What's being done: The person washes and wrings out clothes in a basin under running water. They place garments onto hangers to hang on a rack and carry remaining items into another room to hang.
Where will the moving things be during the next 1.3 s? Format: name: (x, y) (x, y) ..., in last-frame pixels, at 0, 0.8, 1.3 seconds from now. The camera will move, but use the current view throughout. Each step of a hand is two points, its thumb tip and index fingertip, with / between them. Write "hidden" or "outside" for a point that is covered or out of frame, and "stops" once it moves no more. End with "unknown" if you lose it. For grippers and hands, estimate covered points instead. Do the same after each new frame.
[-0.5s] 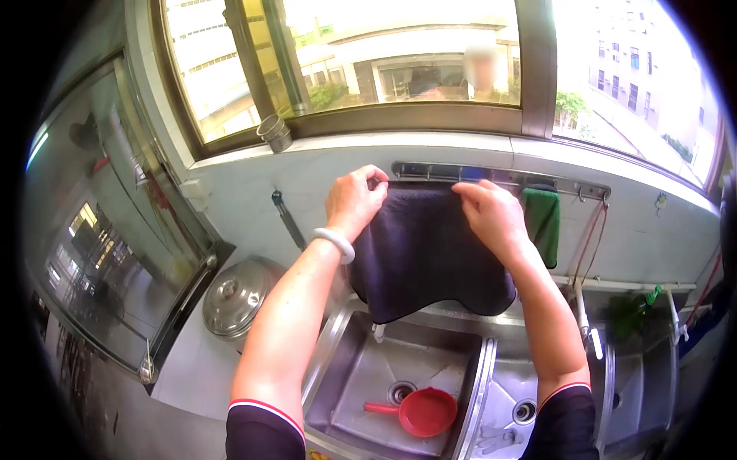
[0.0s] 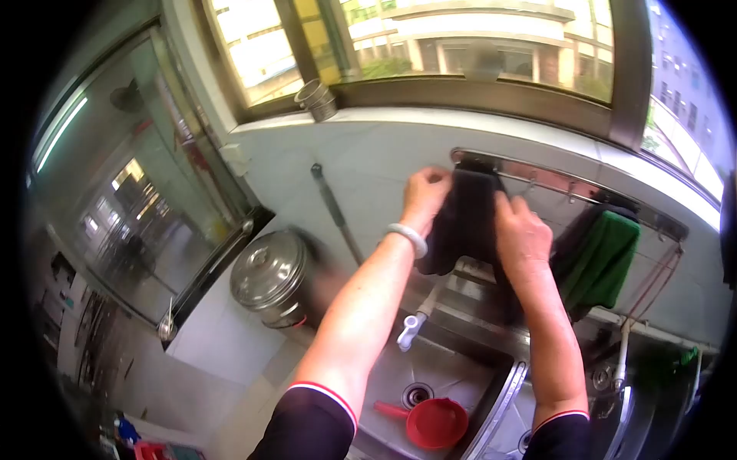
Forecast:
left hand: (447, 177)/(448, 177) (317, 316)/(317, 295) outside
right hand: (506, 217)/(503, 203) (499, 310)/(492, 287) (433, 418)/(420, 405)

